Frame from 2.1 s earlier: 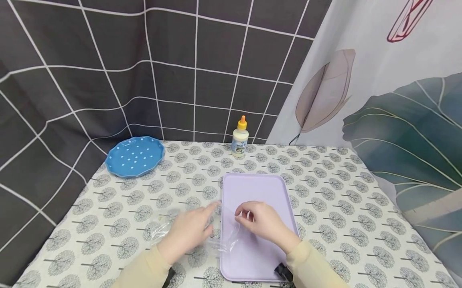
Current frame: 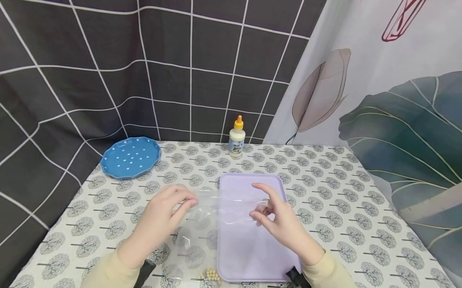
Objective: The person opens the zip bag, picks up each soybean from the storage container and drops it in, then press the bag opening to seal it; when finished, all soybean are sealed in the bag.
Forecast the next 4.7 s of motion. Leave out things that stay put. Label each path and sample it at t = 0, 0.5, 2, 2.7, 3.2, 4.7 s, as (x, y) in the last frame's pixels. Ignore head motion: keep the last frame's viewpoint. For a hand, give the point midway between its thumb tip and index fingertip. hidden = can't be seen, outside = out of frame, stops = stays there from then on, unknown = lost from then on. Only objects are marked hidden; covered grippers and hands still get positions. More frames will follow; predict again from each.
clear plastic zip bag with soybeans: (208, 236) (209, 235) (212, 247) (213, 250) (218, 258) (230, 269)
left hand: (198, 202) (194, 198) (245, 214) (240, 214) (241, 224) (244, 245)
right hand: (255, 202) (257, 206) (241, 218) (243, 222) (248, 227) (251, 254)

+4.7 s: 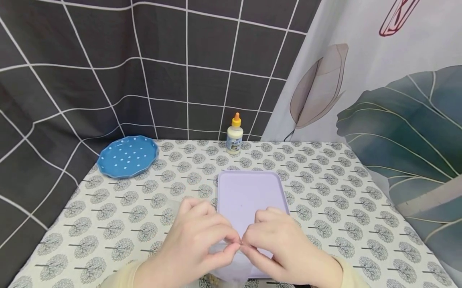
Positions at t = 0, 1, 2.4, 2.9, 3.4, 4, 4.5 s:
clear plastic zip bag with soybeans: (227, 268) (229, 268) (211, 269) (191, 275) (182, 240) (186, 233) (186, 237)
left hand: (241, 244) (220, 249) (156, 251) unknown
right hand: (248, 253) (270, 258) (274, 253) (258, 257) (223, 202) (210, 171) (183, 182)

